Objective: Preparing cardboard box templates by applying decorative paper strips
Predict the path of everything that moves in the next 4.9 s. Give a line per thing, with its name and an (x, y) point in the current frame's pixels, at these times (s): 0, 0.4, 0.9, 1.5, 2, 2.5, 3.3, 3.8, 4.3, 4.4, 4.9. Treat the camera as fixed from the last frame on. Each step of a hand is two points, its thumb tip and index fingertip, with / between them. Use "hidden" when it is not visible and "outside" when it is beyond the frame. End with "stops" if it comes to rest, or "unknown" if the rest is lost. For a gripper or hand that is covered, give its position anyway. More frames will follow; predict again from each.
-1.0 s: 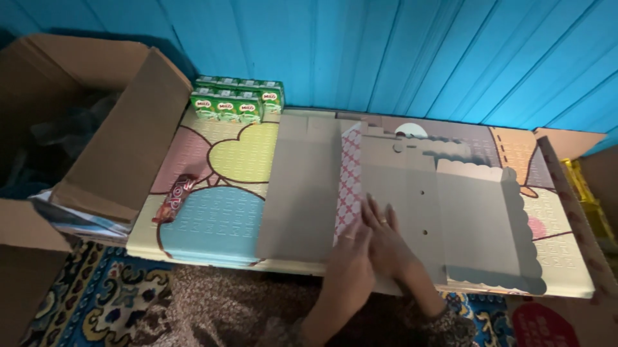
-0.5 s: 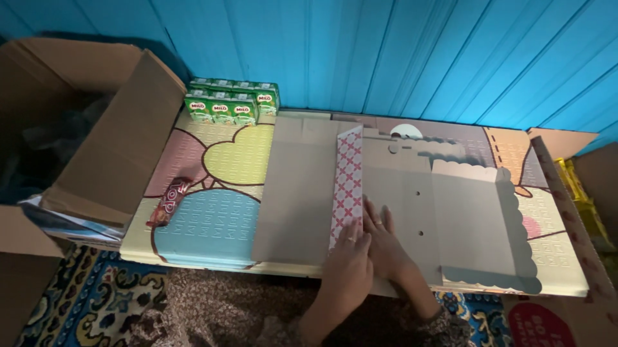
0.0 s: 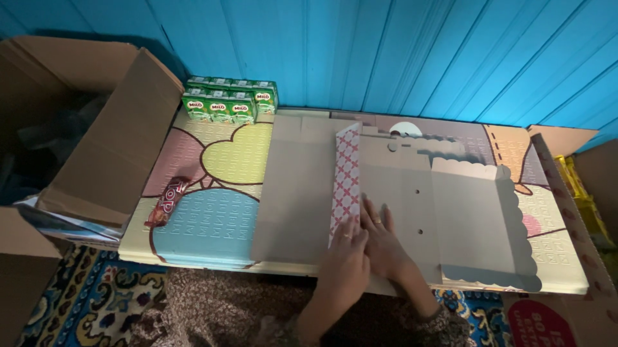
left hand: (364, 256)/(364, 232) (350, 252)/(352, 220) (293, 247)/(302, 229) (294, 257)/(305, 238) (298, 268)/(308, 246) (299, 270)/(308, 247) (303, 210)/(308, 185) (331, 145)/(334, 142) (331, 146)/(330, 138) (332, 144)/(331, 134) (318, 145)/(313, 136)
right hand: (355, 248)/(349, 210) (350, 243)/(346, 213) (346, 239)/(344, 209) (349, 297)/(345, 260) (368, 293)/(349, 271) (343, 293)/(343, 271) (338, 288)/(336, 256) (339, 290)/(337, 255) (339, 291)/(338, 257) stops

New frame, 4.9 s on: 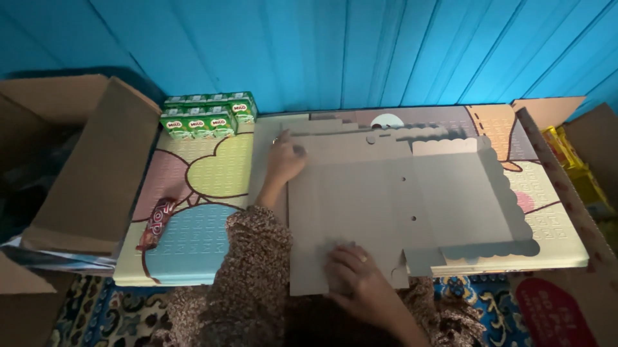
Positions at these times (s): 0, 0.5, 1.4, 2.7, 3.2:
left hand: (300, 150)/(294, 141) (295, 155)/(288, 130) (297, 200)/(297, 179) (322, 157)/(313, 143) (317, 157)/(320, 149)
right hand: (331, 296)/(327, 267) (328, 293)/(326, 266) (340, 282)/(333, 270) (366, 263)/(367, 259) (365, 257)/(367, 259)

